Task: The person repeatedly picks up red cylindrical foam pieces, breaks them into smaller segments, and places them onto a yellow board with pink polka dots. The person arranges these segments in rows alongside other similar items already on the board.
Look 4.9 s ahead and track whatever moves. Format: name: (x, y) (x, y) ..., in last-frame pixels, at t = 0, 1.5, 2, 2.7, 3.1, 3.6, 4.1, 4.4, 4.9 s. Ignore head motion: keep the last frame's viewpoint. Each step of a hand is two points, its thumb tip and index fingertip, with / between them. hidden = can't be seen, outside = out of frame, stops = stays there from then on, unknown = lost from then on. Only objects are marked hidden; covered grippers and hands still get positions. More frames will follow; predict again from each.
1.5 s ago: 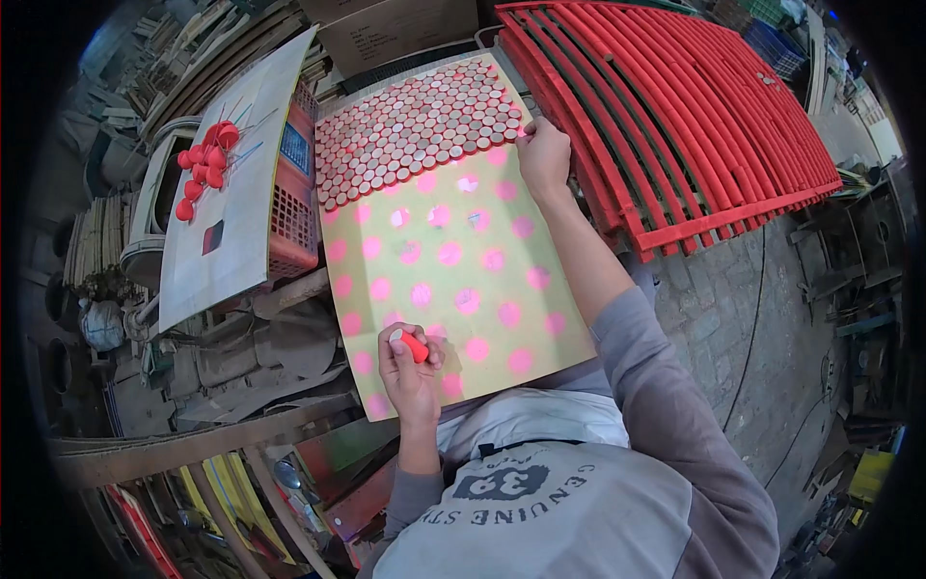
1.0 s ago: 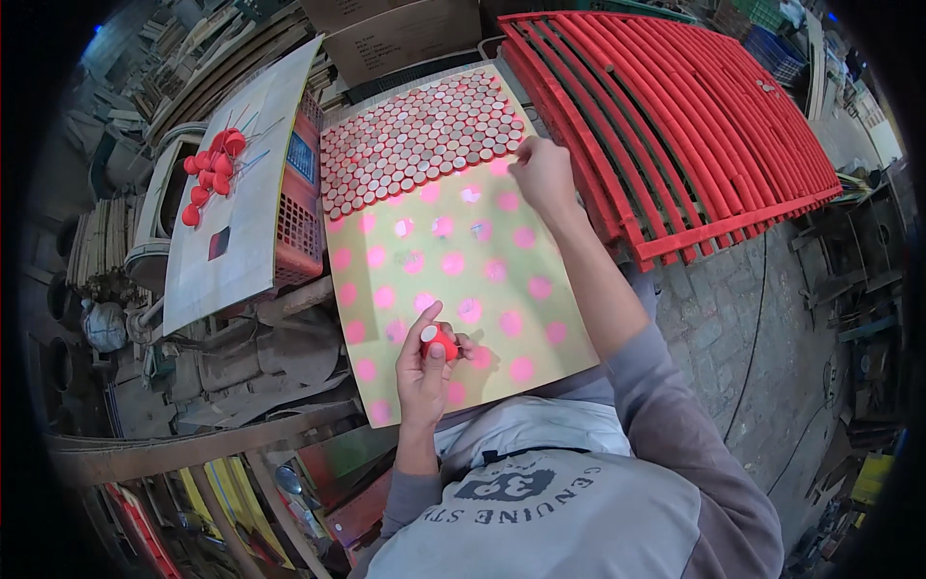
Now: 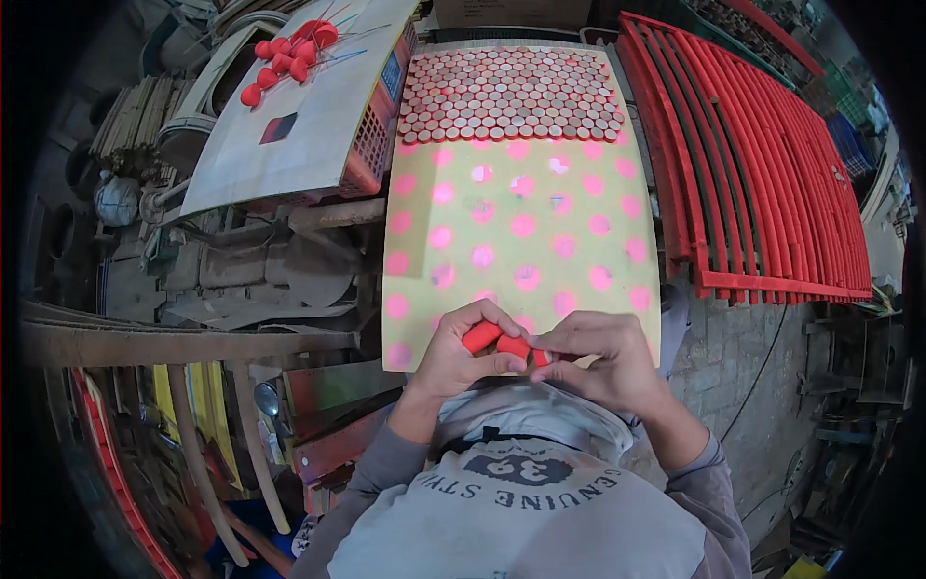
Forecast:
red foam cylinder: (480, 337) (446, 320) (468, 310) (389, 294) (370, 350) (370, 340) (377, 325) (398, 285) (389, 289)
short red foam cylinder: (514, 347) (479, 314) (510, 322) (424, 280) (397, 337) (397, 328) (391, 312) (416, 270) (406, 272)
small red foam segment: hidden hidden hidden (483, 183) (446, 164) (411, 148) (397, 149) stops
left hand: (522, 366)/(511, 335) (477, 328)/(470, 302) (508, 330)/(501, 308) (418, 291)/(417, 272) (393, 346)/(388, 328) (393, 336)/(389, 319) (394, 320)/(389, 298) (415, 274)/(417, 259) (403, 277)/(411, 273)
right hand: (545, 368)/(537, 339) (571, 230)/(565, 194) (528, 346)/(515, 310) (466, 200)/(464, 185) (407, 155)/(426, 150) (410, 157)/(422, 140) (402, 182)/(417, 169) (421, 286)/(411, 260) (411, 283)/(402, 272)

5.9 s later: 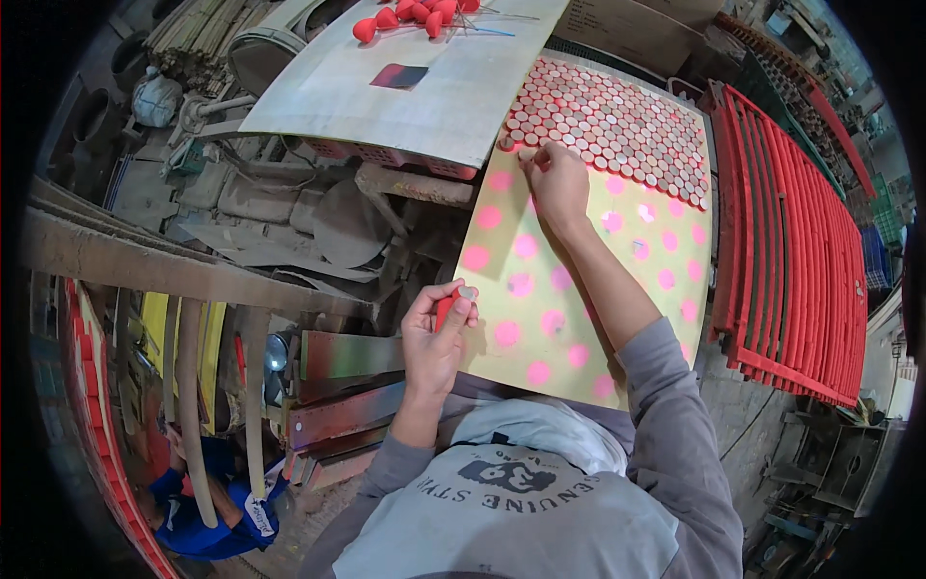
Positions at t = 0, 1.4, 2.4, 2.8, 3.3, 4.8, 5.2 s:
red foam cylinder: (444, 311) (473, 280) (445, 296) (440, 297) (449, 300) (495, 295) (493, 293)
small red foam segment: (467, 294) (493, 275) (539, 156) (536, 152) stops
left hand: (464, 299)/(463, 282) (490, 275)/(492, 252) (443, 270)/(451, 264) (438, 281)/(441, 273) (439, 270)/(452, 269) (501, 304)/(505, 278) (499, 302)/(501, 276)
right hand: (527, 161)/(540, 161) (517, 276)/(506, 257) (543, 166)/(554, 162) (542, 160)/(550, 159) (540, 165)/(550, 162) (552, 167)/(566, 163) (544, 166)/(562, 164)

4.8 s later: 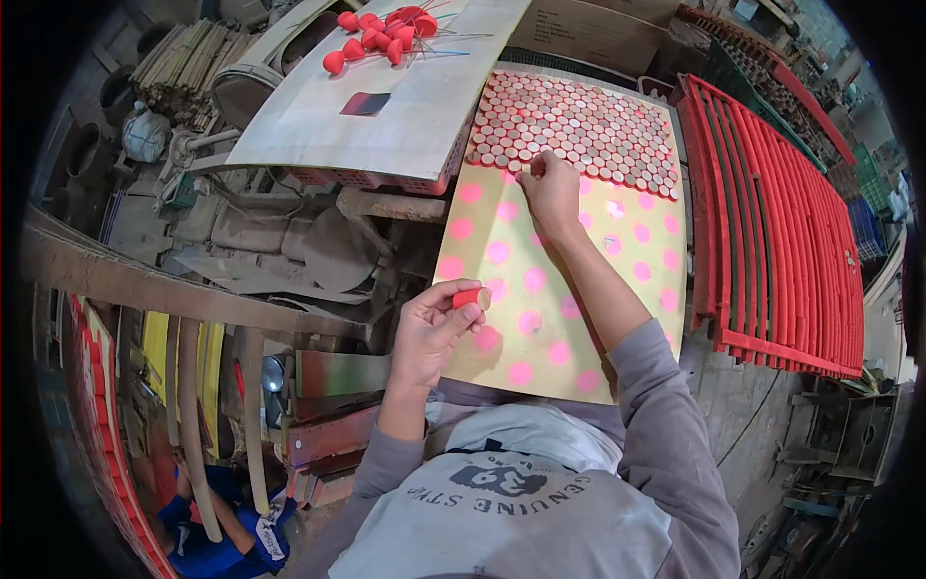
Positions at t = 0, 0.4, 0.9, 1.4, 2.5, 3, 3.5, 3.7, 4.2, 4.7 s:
red foam cylinder: (469, 300) (467, 299) (474, 220) (543, 182) hidden hidden hidden hidden hidden hidden
left hand: (474, 307)/(477, 283) (473, 306)/(474, 282) (476, 223)/(482, 204) (515, 191)/(495, 153) (502, 170)/(482, 137) (503, 171)/(480, 135) (497, 170)/(476, 129) (495, 168)/(478, 128) (487, 188)/(482, 175) (494, 181)/(490, 170)
right hand: (522, 176)/(535, 171) (514, 176)/(531, 171) (513, 179)/(524, 169) (536, 190)/(536, 178) (527, 187)/(525, 179) stops

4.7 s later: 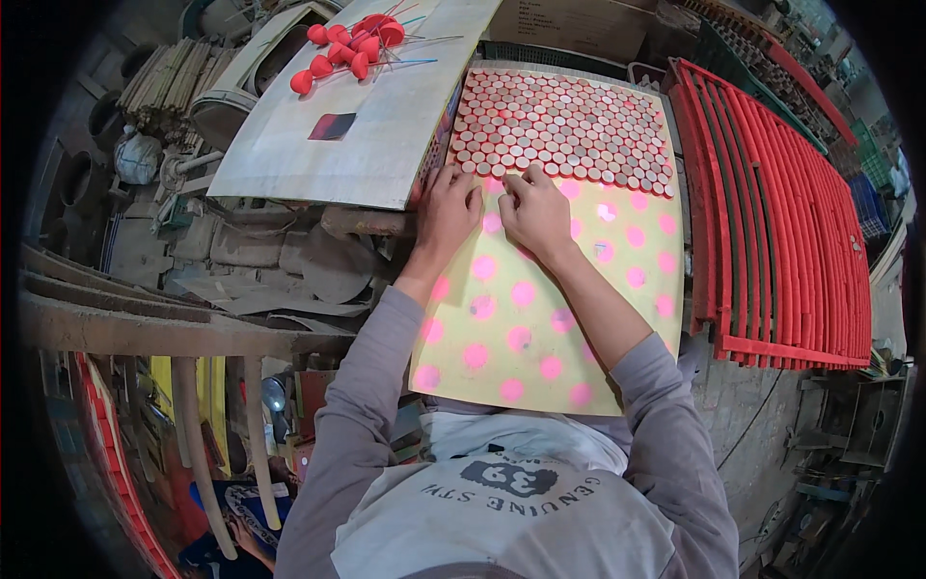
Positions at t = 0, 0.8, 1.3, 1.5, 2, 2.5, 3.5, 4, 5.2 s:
red foam cylinder: hidden hidden hidden hidden hidden hidden (544, 254) (550, 260) (536, 178)
left hand: (476, 190)/(471, 179) (471, 180)/(456, 144) (475, 200)/(458, 162) (474, 202)/(458, 164) (469, 190)/(452, 154) (469, 192)/(451, 154) (536, 270)/(544, 243) (541, 275)/(526, 218) (521, 220)/(521, 199)
right hand: (508, 197)/(507, 185) (507, 200)/(506, 187) (507, 200)/(507, 189) (507, 199)/(507, 189) (507, 200)/(506, 190) (505, 200)/(507, 190) (547, 267)/(541, 253) (548, 270)/(543, 246) (539, 188)/(539, 177)

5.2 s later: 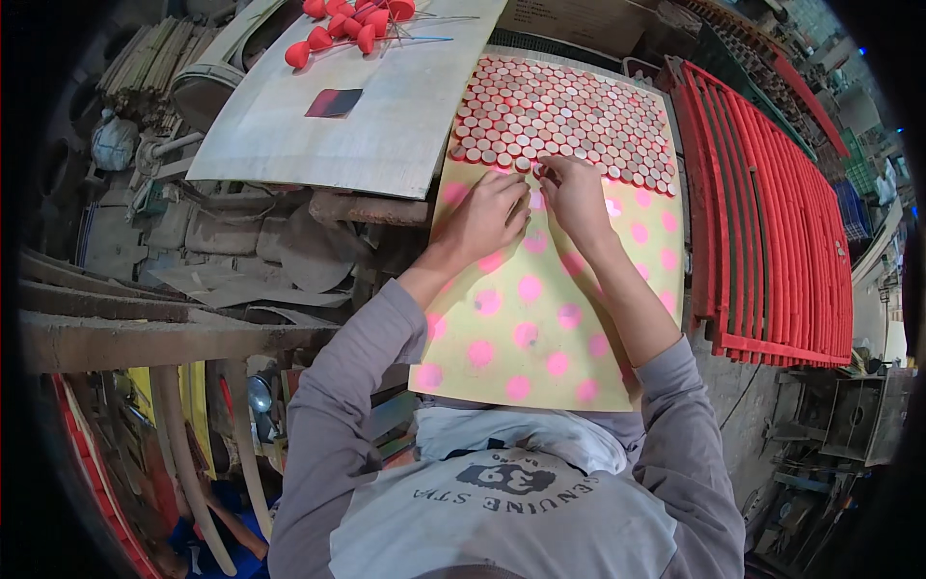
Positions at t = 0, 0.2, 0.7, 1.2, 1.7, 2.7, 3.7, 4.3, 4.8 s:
left hand: (526, 212)/(527, 190) (526, 213)/(528, 191) (529, 211)/(528, 191) (534, 216)/(534, 200) (537, 215)/(538, 196) (532, 211)/(534, 188) (512, 171)/(495, 112) (510, 173)/(494, 116) (504, 155)/(483, 104)
right hand: (544, 180)/(545, 168) (547, 182)/(550, 169) (543, 178)/(549, 165) (556, 186)/(560, 182) (553, 181)/(558, 178) (548, 179)/(555, 176) (526, 180)/(550, 139) (530, 178)/(541, 156) (597, 83)/(616, 80)

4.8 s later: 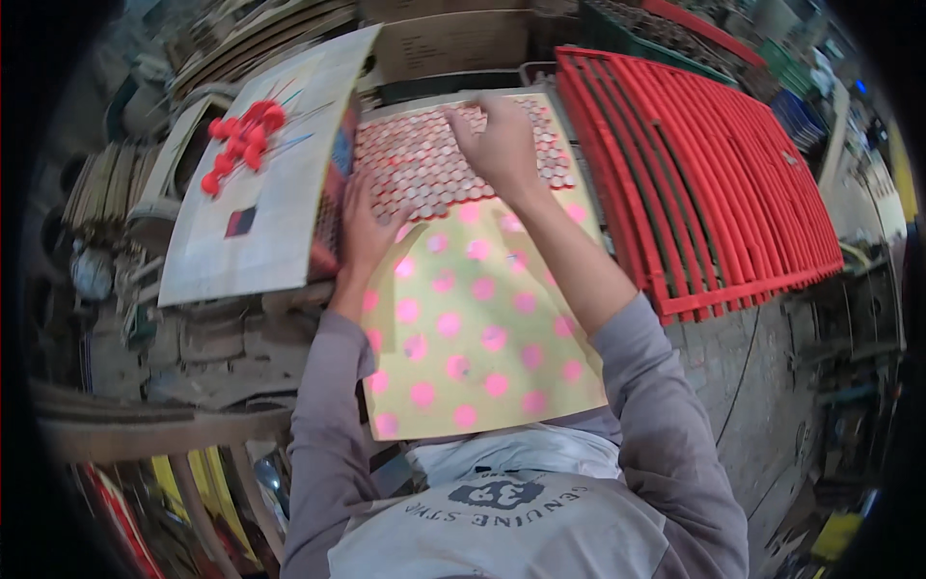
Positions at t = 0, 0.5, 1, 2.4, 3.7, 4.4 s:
long red foam cylinder: hidden hidden hidden (532, 374) (550, 366) (509, 364)
short red foam cylinder: hidden hidden hidden (601, 388) (613, 368) (578, 339)
left hand: (407, 209)/(372, 172) (397, 373)/(362, 321) (354, 382)/(348, 351) (546, 373)/(539, 340) (564, 382)/(559, 345) (534, 362)/(508, 331)
right hand: (454, 114)/(474, 102) (629, 97)/(646, 100) (643, 83)/(655, 100) (558, 378)/(575, 347) (580, 357)/(578, 339) (588, 334)/(568, 305)

